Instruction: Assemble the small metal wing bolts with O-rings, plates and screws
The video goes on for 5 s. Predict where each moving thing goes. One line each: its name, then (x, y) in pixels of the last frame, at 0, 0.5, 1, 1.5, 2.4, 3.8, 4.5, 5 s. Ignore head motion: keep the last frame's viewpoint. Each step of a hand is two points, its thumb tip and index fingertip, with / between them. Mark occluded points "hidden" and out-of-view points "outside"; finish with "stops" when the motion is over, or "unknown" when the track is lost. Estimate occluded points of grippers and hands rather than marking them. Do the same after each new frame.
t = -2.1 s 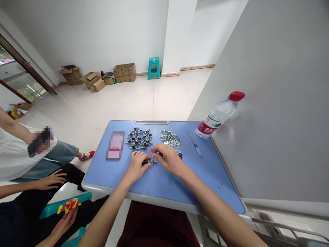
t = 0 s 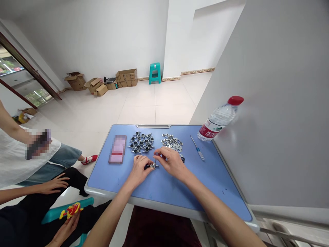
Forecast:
right hand: (155, 155)/(155, 158) (155, 155)/(155, 158) (156, 155)/(155, 158) (154, 157)/(153, 160) (151, 164)/(144, 165) (153, 161)/(143, 157) (152, 158)/(148, 160) (152, 159)/(147, 161)

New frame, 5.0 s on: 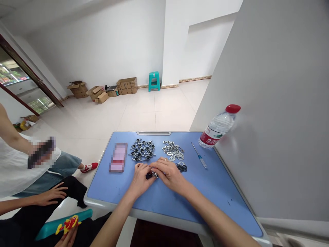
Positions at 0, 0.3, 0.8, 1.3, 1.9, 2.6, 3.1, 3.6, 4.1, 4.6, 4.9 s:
right hand: (153, 168)/(148, 170) (154, 167)/(150, 166) (152, 168)/(149, 170) (155, 167)/(147, 166) (154, 169)/(145, 165) (156, 167)/(147, 163) (154, 166)/(151, 169) (155, 167)/(149, 165) (154, 168)/(150, 171) (160, 161)/(156, 162) (160, 161)/(155, 163)

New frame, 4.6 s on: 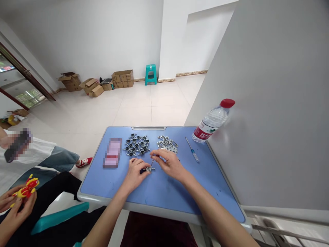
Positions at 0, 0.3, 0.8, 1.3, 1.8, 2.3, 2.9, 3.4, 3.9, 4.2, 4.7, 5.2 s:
metal wing bolt with plate: (150, 169) (150, 169) (150, 169) (149, 169) (149, 169) (149, 169) (149, 170) (148, 170) (146, 170) (149, 168) (146, 128) (149, 132)
small metal hex key: (152, 163) (151, 163) (150, 164) (150, 164) (150, 164) (148, 165) hidden hidden hidden (151, 162) (159, 150) (169, 143)
left hand: (150, 169)/(151, 168) (150, 170)/(151, 169) (150, 169)/(151, 169) (150, 169)/(151, 170) (148, 169)/(150, 169) (149, 169)/(150, 171) (151, 170)/(149, 171) (151, 169)/(150, 171) (149, 169)/(149, 170) (147, 169)/(149, 169) (147, 129)/(149, 129) (143, 133)/(145, 132)
right hand: (154, 156)/(149, 157) (153, 156)/(149, 158) (149, 161)/(149, 163) (149, 159)/(150, 163) (149, 159)/(150, 161) (148, 161)/(148, 164) (148, 162)/(147, 164) (148, 162)/(147, 165) (145, 165)/(146, 168) (154, 157)/(153, 160) (167, 145)/(166, 146) (175, 141)/(173, 142)

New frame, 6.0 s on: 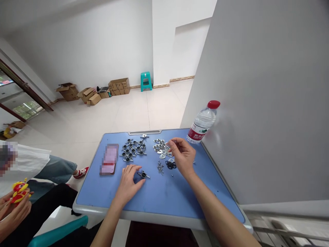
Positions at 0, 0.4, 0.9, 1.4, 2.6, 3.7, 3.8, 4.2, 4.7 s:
small metal hex key: (167, 145) (165, 145) (163, 145) (159, 150) (165, 143) (171, 139) (171, 141) hidden hidden
metal wing bolt with black center: (143, 175) (144, 175) (145, 174) (145, 174) (147, 173) (149, 174) stops
left hand: (141, 178)/(143, 170) (142, 177)/(145, 171) (144, 177)/(149, 171) (144, 177)/(148, 170) (148, 176)/(148, 169) (148, 176)/(150, 172) (148, 176)/(150, 172) (143, 179)/(150, 170) (141, 179)/(150, 169)
right hand: (170, 141)/(169, 143) (168, 142)/(168, 144) (165, 143)/(166, 144) (162, 145)/(163, 147) (167, 142)/(166, 144) (173, 138)/(170, 140) (171, 140)/(170, 143) (171, 158)/(168, 160) (174, 153)/(170, 154)

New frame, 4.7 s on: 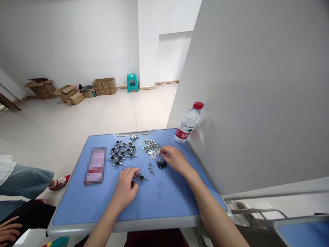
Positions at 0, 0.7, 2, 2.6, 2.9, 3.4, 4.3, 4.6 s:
small silver metal plate: hidden (159, 146) (145, 179) (142, 177) stops
left hand: (132, 184)/(141, 172) (131, 185)/(141, 172) (141, 180)/(143, 178) stops
right hand: (164, 153)/(160, 155) (160, 148)/(159, 150) (148, 180)/(149, 184) (161, 159)/(160, 161) (165, 161)/(161, 163) (162, 164)/(158, 167) (160, 161)/(160, 162) (161, 163)/(160, 165)

